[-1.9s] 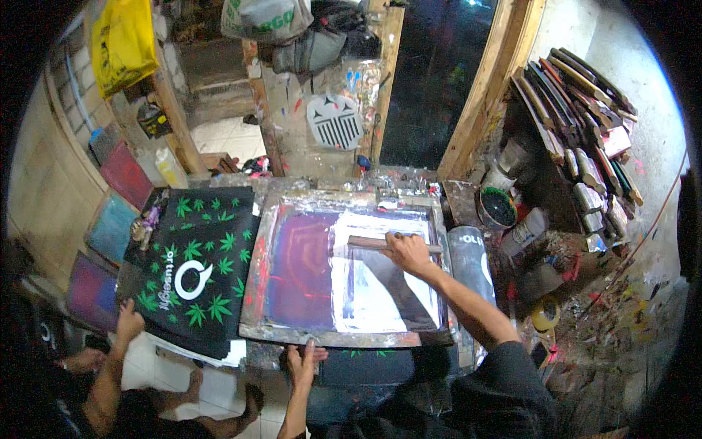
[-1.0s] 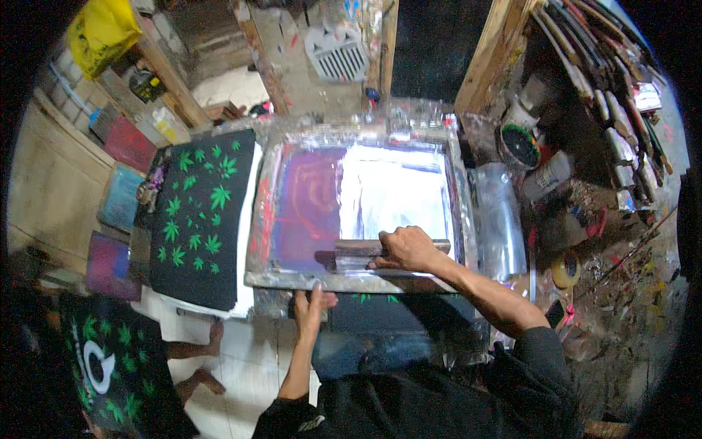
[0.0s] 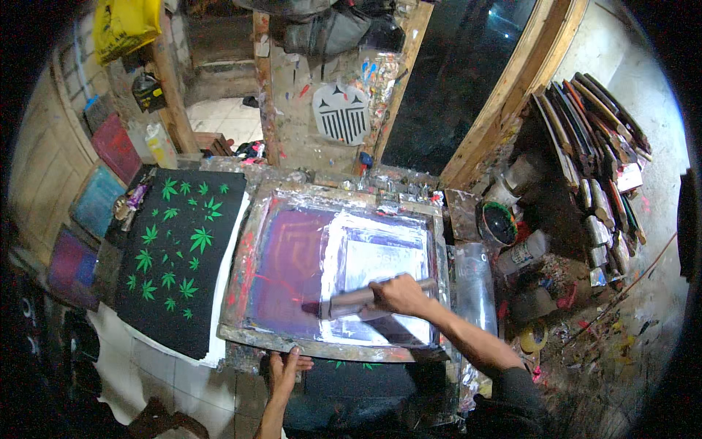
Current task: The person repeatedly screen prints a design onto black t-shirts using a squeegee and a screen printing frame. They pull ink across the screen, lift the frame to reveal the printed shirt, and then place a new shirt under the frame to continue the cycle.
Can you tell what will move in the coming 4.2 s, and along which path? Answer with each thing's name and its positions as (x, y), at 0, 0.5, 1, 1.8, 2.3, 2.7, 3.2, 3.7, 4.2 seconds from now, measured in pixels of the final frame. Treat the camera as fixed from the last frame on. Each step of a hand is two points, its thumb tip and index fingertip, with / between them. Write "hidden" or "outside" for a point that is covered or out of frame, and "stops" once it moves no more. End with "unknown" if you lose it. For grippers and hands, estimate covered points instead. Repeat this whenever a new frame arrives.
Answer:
wooden squeegee: (381, 295) (391, 278) (387, 224) (385, 329) (444, 197) (442, 77) (438, 81) (452, 106) (443, 82)
screen printing frame with purple mesh: (338, 272) (337, 273) (338, 271) (345, 278) (365, 218) (369, 137) (348, 140) (371, 148) (382, 139)
clear plastic film with logo: (475, 288) (475, 288) (475, 288) (475, 288) (475, 288) (475, 288) (475, 288) (461, 294) (390, 294)
black fabric with green leaves: (353, 379) (353, 379) (353, 379) (353, 379) (353, 379) (375, 306) (272, 292) (184, 271) (184, 271)
left hand: (294, 349)/(291, 346) (291, 351)/(287, 350) (291, 350)/(288, 348) (289, 345)/(288, 348) (418, 319)/(403, 299) (357, 235)/(351, 217) (164, 256)/(156, 254) (445, 366)/(459, 341) (328, 349)/(320, 320)
right hand: (376, 299)/(378, 290) (379, 281)/(390, 271) (364, 236)/(380, 222) (371, 335)/(380, 319) (412, 200)/(452, 196) (425, 75)/(421, 71) (421, 77)/(452, 94) (421, 96)/(452, 103) (410, 68)/(437, 69)

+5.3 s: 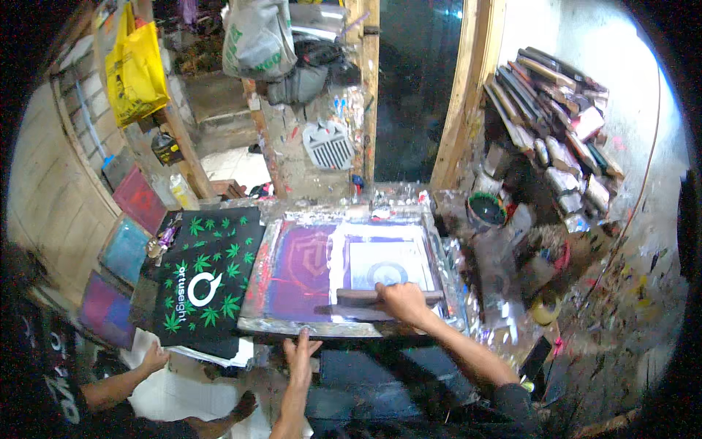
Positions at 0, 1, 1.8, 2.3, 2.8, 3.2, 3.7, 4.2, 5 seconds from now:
wooden squeegee: (389, 296) (390, 314) (389, 295) (392, 300) (394, 226) (397, 219) (398, 147) (386, 139) (380, 110)
screen printing frame with purple mesh: (346, 269) (349, 274) (348, 277) (348, 268) (351, 223) (359, 219) (353, 184) (337, 183) (350, 161)
clear plastic film with logo: (499, 274) (499, 274) (499, 274) (499, 274) (499, 274) (499, 274) (499, 274) (465, 276) (392, 289)
black fabric with green leaves: (378, 360) (378, 360) (378, 360) (378, 360) (378, 360) (392, 322) (307, 307) (212, 286) (212, 286)
left hand: (302, 330)/(296, 330) (309, 346)/(304, 342) (306, 352)/(300, 351) (298, 332)/(299, 335) (444, 323)/(441, 310) (334, 251)/(329, 241) (213, 278)/(209, 275) (474, 338)/(485, 313) (346, 346)/(337, 322)
right hand: (375, 299)/(382, 287) (386, 311)/(386, 302) (385, 296)/(385, 288) (377, 304)/(400, 295) (375, 238)/(408, 228) (378, 231)/(407, 221) (377, 151)/(401, 144) (373, 138)/(399, 133) (359, 109)/(385, 103)

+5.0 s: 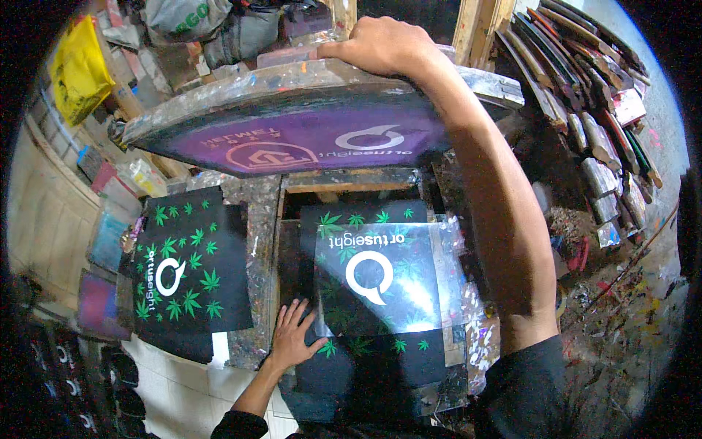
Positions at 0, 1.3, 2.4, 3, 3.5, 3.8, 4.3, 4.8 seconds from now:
wooden squeegee: (353, 53) (370, 294) (367, 210) (371, 308) (358, 187) (351, 79) (352, 62) (357, 61)
screen printing frame with purple mesh: (313, 126) (321, 258) (321, 261) (322, 263) (314, 218) (316, 131) (288, 137) (283, 141)
clear plastic film with logo: (378, 277) (467, 271) stops
black fabric with green leaves: (373, 291) (373, 291) (373, 291) (373, 291) (373, 291) (373, 291) (347, 279) (174, 269)
left hand: (328, 340)/(317, 312) (287, 337)/(286, 334) (285, 344)/(282, 342) (280, 336)/(282, 335) (303, 289)/(292, 277) (405, 295)/(410, 274) (245, 218)/(237, 213) (227, 308)/(208, 298)
right hand: (318, 54)/(362, 44) (374, 291)/(366, 283) (351, 222)/(365, 206) (363, 314)/(371, 301) (318, 201)/(370, 178) (305, 74)/(371, 85) (319, 53)/(373, 62) (325, 52)/(379, 59)

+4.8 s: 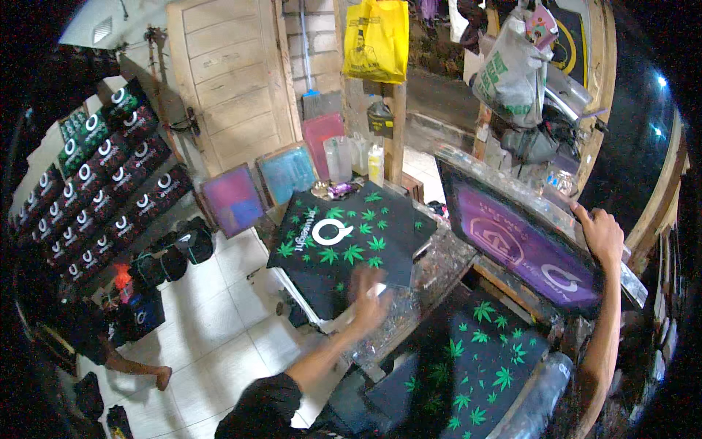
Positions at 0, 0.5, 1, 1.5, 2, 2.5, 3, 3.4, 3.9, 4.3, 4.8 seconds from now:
wooden squeegee: (586, 219) (583, 220) (588, 202) (580, 236) (476, 373) (516, 317) (473, 376) (492, 345) (518, 315) (477, 374) (487, 380)
screen printing frame with purple mesh: (521, 236) (543, 245) (542, 233) (543, 252) (466, 331) (461, 331) (464, 331) (463, 331) (462, 332) (465, 334) (482, 332)
clear plastic film with logo: (543, 397) (511, 373) (489, 363) (518, 381) (549, 394) stops
left hand: (380, 302)/(377, 284) (436, 380)/(445, 362) (418, 373)/(433, 353) (481, 387)/(493, 369) (391, 351)/(386, 346) (387, 355)/(384, 349) (384, 355)/(382, 352) (384, 356)/(380, 351) (381, 356)/(378, 352) (378, 353)/(372, 349) (395, 330)/(391, 336)
right hand: (577, 204)/(594, 225) (569, 201)/(588, 218) (572, 184)/(590, 190) (563, 223)/(582, 244) (464, 374)/(475, 366) (500, 320)/(514, 312) (466, 372)/(478, 367) (480, 342)/(495, 338) (498, 318)/(515, 313) (473, 368)/(481, 365) (471, 369)/(494, 376)

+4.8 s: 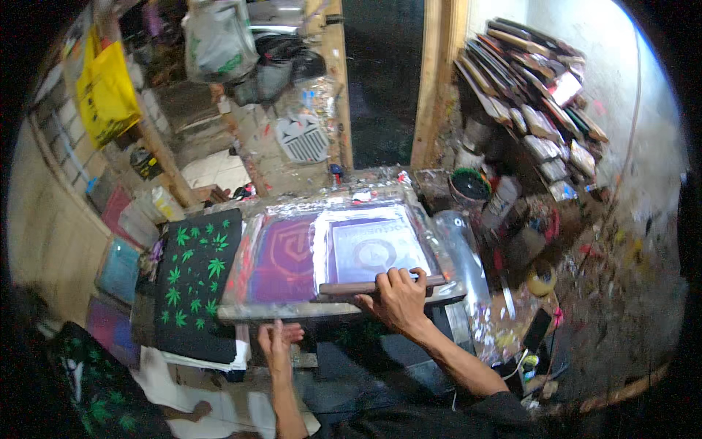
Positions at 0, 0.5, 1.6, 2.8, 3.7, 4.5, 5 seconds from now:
wooden squeegee: (382, 286) (358, 124) (347, 100) (353, 93) (360, 127) (379, 301) (378, 279)
screen printing frame with purple mesh: (338, 258) (321, 162) (305, 158) (316, 144) (315, 166) (332, 265) (331, 265)
clear plastic film with logo: (463, 252) (463, 252) (463, 252) (387, 272) (390, 273) (453, 249) (453, 249)
black fabric with green leaves: (373, 335) (373, 335) (295, 292) (196, 287) stops
left hand: (276, 319)/(280, 325) (425, 305)/(425, 284) (203, 280)/(195, 279) (340, 326)/(335, 302) (373, 311)/(364, 295) (304, 334)/(308, 341) (307, 337)/(308, 340)
right hand: (359, 291)/(384, 278) (331, 123)/(372, 128) (340, 95)/(375, 99) (323, 90)/(357, 90) (329, 129)/(367, 128) (378, 305)/(373, 296) (368, 284)/(371, 267)

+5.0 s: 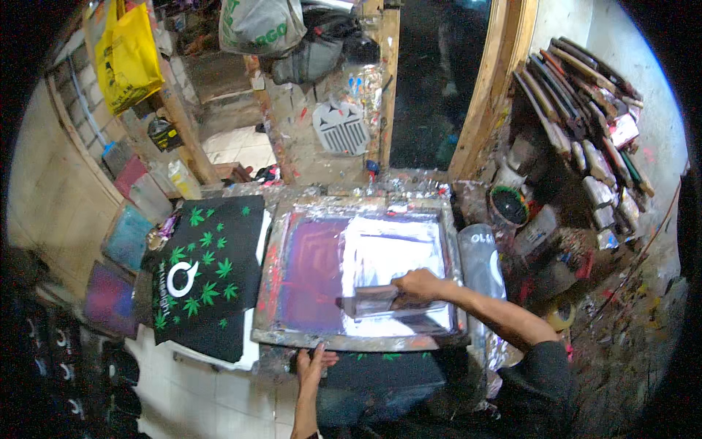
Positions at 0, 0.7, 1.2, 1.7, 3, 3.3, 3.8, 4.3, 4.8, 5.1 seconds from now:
wooden squeegee: (404, 293) (397, 292) (404, 308) (403, 232) (424, 141) (419, 121) (415, 104) (421, 99) (422, 87) (445, 101)
screen printing frame with purple mesh: (356, 272) (361, 273) (362, 275) (358, 276) (377, 176) (374, 160) (347, 158) (350, 155) (350, 145) (337, 147)
black fabric with green leaves: (378, 370) (378, 370) (378, 370) (378, 370) (378, 370) (393, 304) (410, 294) (410, 294) (214, 303) (201, 302)
left hand: (320, 344)/(321, 345) (317, 346)/(318, 348) (316, 347)/(315, 351) (316, 350)/(318, 354) (453, 317)/(450, 289) (354, 228)/(358, 213) (353, 230)/(352, 221) (344, 237)/(343, 229) (168, 253)/(143, 243) (487, 107)/(458, 91)
right hand: (393, 298)/(398, 279) (390, 294)/(392, 283) (398, 303)/(400, 295) (386, 240)/(400, 226) (393, 142)/(436, 148) (395, 119)/(435, 124) (404, 100)/(434, 101) (406, 96)/(437, 94) (403, 87)/(433, 82) (403, 91)/(421, 80)

